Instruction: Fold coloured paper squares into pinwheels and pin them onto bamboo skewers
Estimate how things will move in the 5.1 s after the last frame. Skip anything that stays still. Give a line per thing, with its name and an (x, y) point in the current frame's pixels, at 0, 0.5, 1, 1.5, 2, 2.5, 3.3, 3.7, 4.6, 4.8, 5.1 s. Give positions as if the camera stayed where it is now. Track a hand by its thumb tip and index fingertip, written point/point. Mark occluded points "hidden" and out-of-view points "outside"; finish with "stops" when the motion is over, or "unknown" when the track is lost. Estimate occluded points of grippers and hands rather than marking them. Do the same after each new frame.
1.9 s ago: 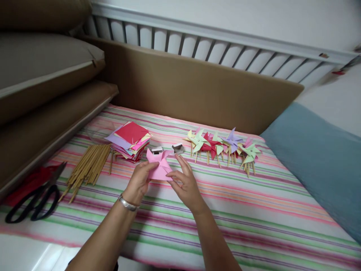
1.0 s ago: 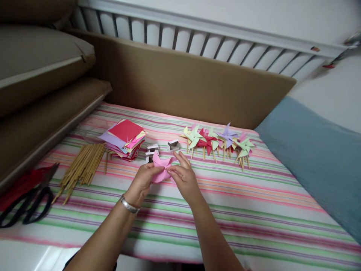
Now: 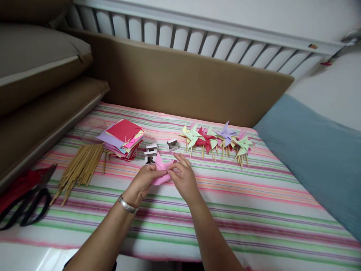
pink paper pinwheel: (163, 169) (165, 169) (167, 173) (104, 145) (110, 149) (113, 148) (130, 152) (142, 156) (141, 156) (144, 159) (157, 165)
left hand: (169, 171)/(169, 170) (166, 169)/(166, 168) (169, 170)/(169, 168) (105, 143)/(107, 140) (109, 147)/(113, 145) (111, 146)/(113, 145) (131, 152)/(130, 150) (143, 156)/(140, 155) (141, 156)/(140, 154) (146, 158)/(144, 157) (159, 165)/(156, 167)
right hand: (169, 170)/(168, 171) (173, 165)/(173, 164) (167, 171)/(168, 172) (151, 160)/(149, 162) (145, 156)/(148, 151) (142, 154)/(145, 149) unknown

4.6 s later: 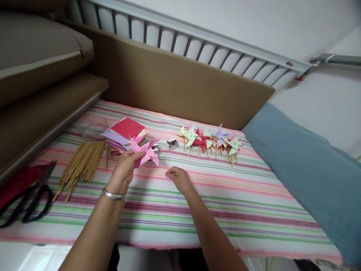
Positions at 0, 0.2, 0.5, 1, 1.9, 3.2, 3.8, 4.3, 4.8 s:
pink paper pinwheel: (147, 153) (149, 156) (162, 162) (164, 162) (169, 166) (170, 168) stops
left hand: (147, 152)/(145, 151) (152, 155)/(149, 154) (164, 161)/(160, 163) (166, 161)/(163, 161) (174, 166)/(173, 164) stops
right hand: (168, 174)/(166, 175) (173, 173)/(172, 173) (177, 169)/(176, 163) (183, 165)/(181, 164) (174, 169)/(172, 168) (174, 169)/(172, 168) (175, 168)/(174, 167) stops

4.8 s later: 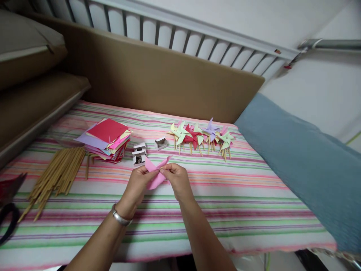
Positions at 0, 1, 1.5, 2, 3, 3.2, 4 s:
pink paper pinwheel: (157, 172) (154, 182) (122, 227) (65, 185) (163, 178) (164, 180) (157, 175)
bamboo skewer: (87, 167) (87, 167) (84, 166) (109, 165) (170, 162) (167, 164) (156, 166)
left hand: (161, 170)/(160, 169) (151, 179)/(154, 177) (135, 255)/(159, 249) (66, 183)/(68, 180) (160, 174)/(160, 175) (162, 176)/(163, 177) (153, 172)/(154, 171)

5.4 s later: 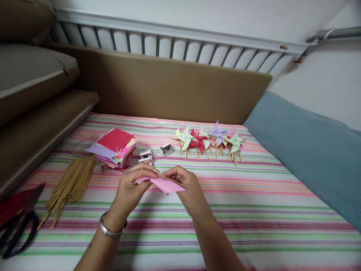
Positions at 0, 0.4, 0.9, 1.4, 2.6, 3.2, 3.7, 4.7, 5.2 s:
pink paper pinwheel: (163, 184) (163, 182) (162, 181) (161, 180) (160, 177) (140, 165) (144, 161) (206, 139) (205, 141)
bamboo skewer: (162, 175) (160, 173) hidden hidden hidden (153, 177) (156, 175) (207, 151) (205, 155)
right hand: (163, 176)/(164, 177) (166, 179)/(161, 175) (168, 179)/(159, 175) (167, 178)/(160, 180) (167, 179)/(159, 176) (160, 184)/(158, 186) (160, 184)/(160, 185) (206, 154)/(207, 153) (206, 157)/(206, 156)

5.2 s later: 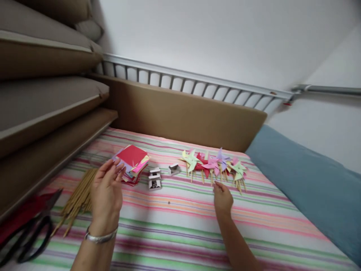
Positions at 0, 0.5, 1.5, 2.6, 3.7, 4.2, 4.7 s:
left hand: (118, 165)/(114, 161) (72, 169)/(64, 165) (78, 169)/(70, 164) (82, 168)/(75, 164) (92, 167)/(86, 162) stops
right hand: (212, 181)/(211, 180) (141, 163)/(132, 159) (137, 166)/(131, 161) (135, 167)/(131, 163) (149, 152)/(144, 150) (140, 158)/(135, 159) (135, 167)/(130, 159)

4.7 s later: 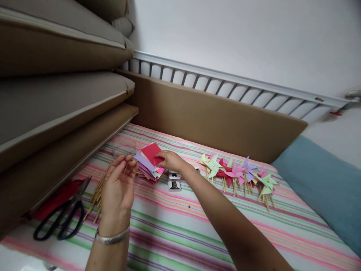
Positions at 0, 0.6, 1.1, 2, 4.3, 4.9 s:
red paper square: (151, 153) (152, 151) (153, 154) (153, 155) (200, 169) (191, 193)
pink paper square: hidden hidden hidden hidden (156, 160) (163, 161)
left hand: (127, 163)/(123, 158) (127, 162)/(123, 158) (138, 163)/(135, 158) (148, 166)/(145, 162) (152, 166)/(151, 167) (189, 179)/(197, 181)
right hand: (158, 166)/(153, 157) (157, 161)/(154, 160) (159, 162)/(158, 163) (156, 163)/(153, 163) (214, 175)/(212, 174) (211, 200)/(206, 200)

